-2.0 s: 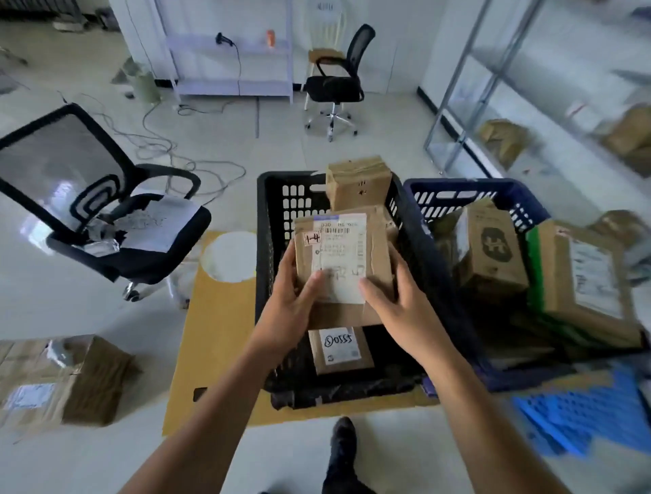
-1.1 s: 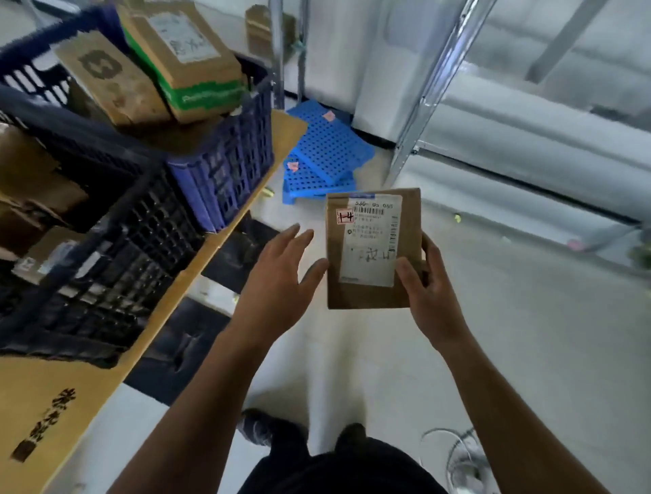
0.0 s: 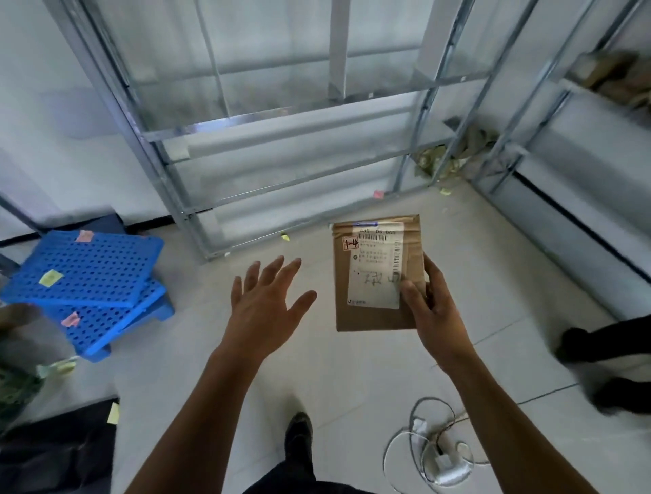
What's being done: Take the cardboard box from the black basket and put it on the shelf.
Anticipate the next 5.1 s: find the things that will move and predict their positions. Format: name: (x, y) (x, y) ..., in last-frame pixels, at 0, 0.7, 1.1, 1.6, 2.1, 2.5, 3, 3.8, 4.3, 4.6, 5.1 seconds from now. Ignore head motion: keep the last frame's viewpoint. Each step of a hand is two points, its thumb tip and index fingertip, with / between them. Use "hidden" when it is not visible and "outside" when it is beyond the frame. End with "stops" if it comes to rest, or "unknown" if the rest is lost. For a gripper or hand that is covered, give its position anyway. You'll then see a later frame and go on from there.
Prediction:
cardboard box labeled 1-4: (378, 273) (464, 166) (521, 123) (523, 90) (533, 72) (563, 12) outside outside outside outside outside
left hand: (312, 290)/(295, 254) (418, 161)/(408, 145) (485, 118)/(471, 108) (490, 89)/(481, 79) (504, 66)/(495, 61) (559, 4)/(536, 7) outside outside outside outside outside
right hand: (406, 282)/(417, 251) (484, 171)/(498, 159) (543, 124)/(550, 120) (539, 90)/(547, 86) (547, 71)/(553, 69) (572, 18)/(575, 11) outside outside outside outside outside

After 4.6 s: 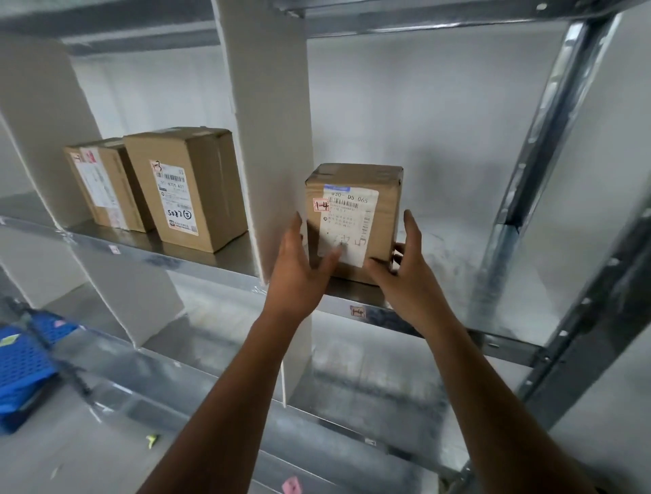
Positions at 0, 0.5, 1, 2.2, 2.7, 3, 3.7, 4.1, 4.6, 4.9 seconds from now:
left hand: (342, 245)/(311, 214) (358, 216)/(341, 168) (246, 393)/(231, 346) outside outside outside unknown
right hand: (364, 258)/(406, 209) (366, 256)/(396, 209) (280, 383)/(290, 344) outside outside outside outside outside outside outside

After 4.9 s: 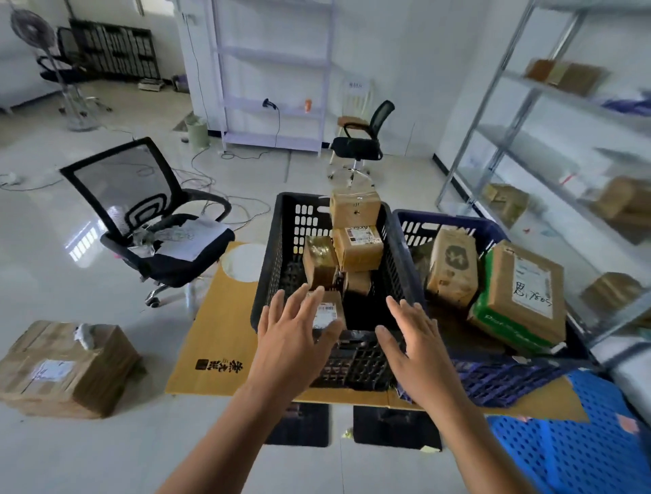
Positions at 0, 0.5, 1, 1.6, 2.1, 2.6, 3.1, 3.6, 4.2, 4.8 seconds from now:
small cardboard box labeled 2-4: (355, 209) (355, 209) (355, 209) (344, 214) (353, 251) (340, 354) (404, 436) outside outside outside
left hand: (340, 316)/(320, 281) (350, 245)/(334, 221) (363, 198)/(345, 175) (343, 196)/(321, 187) (318, 234)/(327, 244) (297, 382)/(291, 335) (361, 469)/(349, 411) outside outside outside
right hand: (382, 327)/(390, 291) (381, 264)/(393, 243) (386, 205)/(395, 193) (368, 191)/(372, 192) (367, 224)/(379, 215) (337, 340)/(349, 320) (431, 482)/(457, 482) outside outside unknown

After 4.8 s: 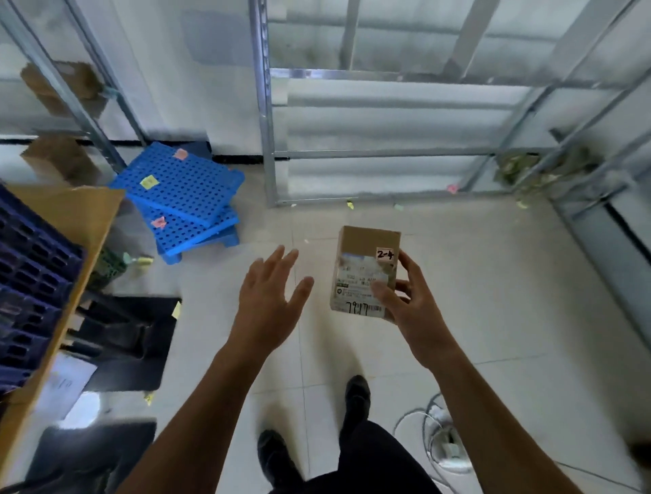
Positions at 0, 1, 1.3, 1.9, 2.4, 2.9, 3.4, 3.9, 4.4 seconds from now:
small cardboard box labeled 2-4: (365, 272) (505, 165) (484, 114) (527, 125) (639, 108) (650, 85) outside outside (617, 46)
left hand: (308, 279)/(293, 248) (458, 165)/(441, 141) (442, 120)/(428, 102) (493, 115)/(484, 110) (605, 99)/(602, 93) (630, 72)/(620, 72) (643, 61)/(636, 57) outside/(633, 47) (611, 54)/(605, 36)
right hand: (373, 284)/(391, 249) (513, 173)/(525, 151) (491, 118)/(504, 100) (530, 129)/(550, 120) (643, 110)/outside outside outside outside (624, 47)/(613, 46)

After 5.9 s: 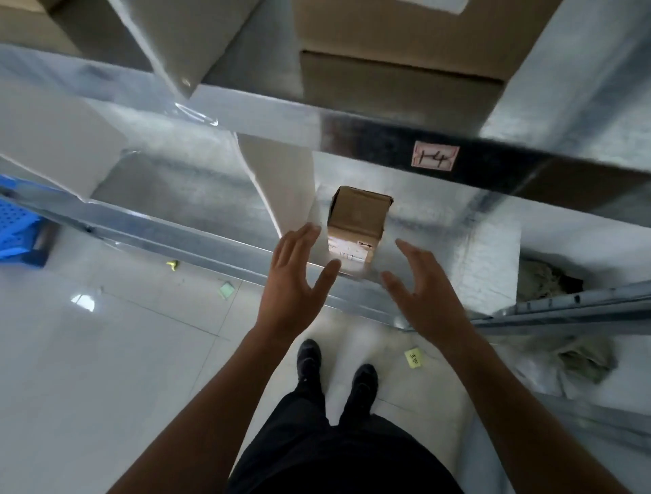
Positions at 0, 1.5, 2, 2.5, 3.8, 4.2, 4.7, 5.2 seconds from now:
left hand: (337, 259)/(317, 229) outside outside outside outside outside outside outside
right hand: (380, 268)/(397, 241) outside outside outside outside outside outside outside

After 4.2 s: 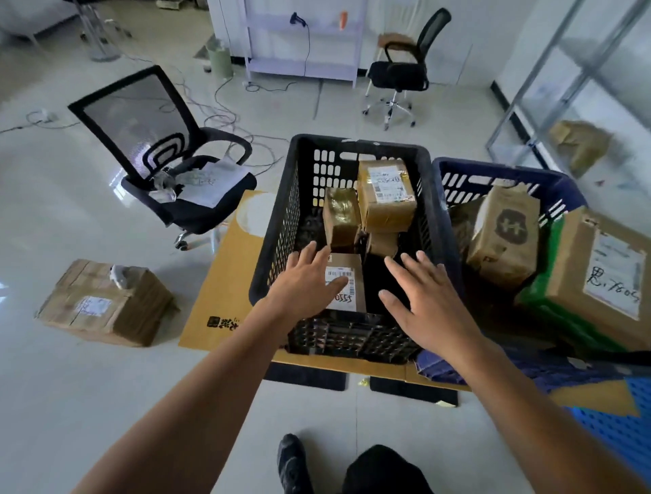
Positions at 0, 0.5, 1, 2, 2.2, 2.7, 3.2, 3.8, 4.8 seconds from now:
long cardboard box labeled 2-1 and 0555: (343, 284) (343, 284) (339, 294) (346, 221) (387, 292) outside outside outside hidden
left hand: (346, 276)/(326, 241) (341, 281)/(319, 250) (335, 301)/(316, 284) (329, 216)/(325, 191) (363, 284)/(367, 237) outside outside outside unknown
right hand: (385, 287)/(389, 253) (364, 263)/(370, 245) (347, 294)/(361, 287) (361, 245)/(402, 211) (401, 325)/(460, 285) outside unknown

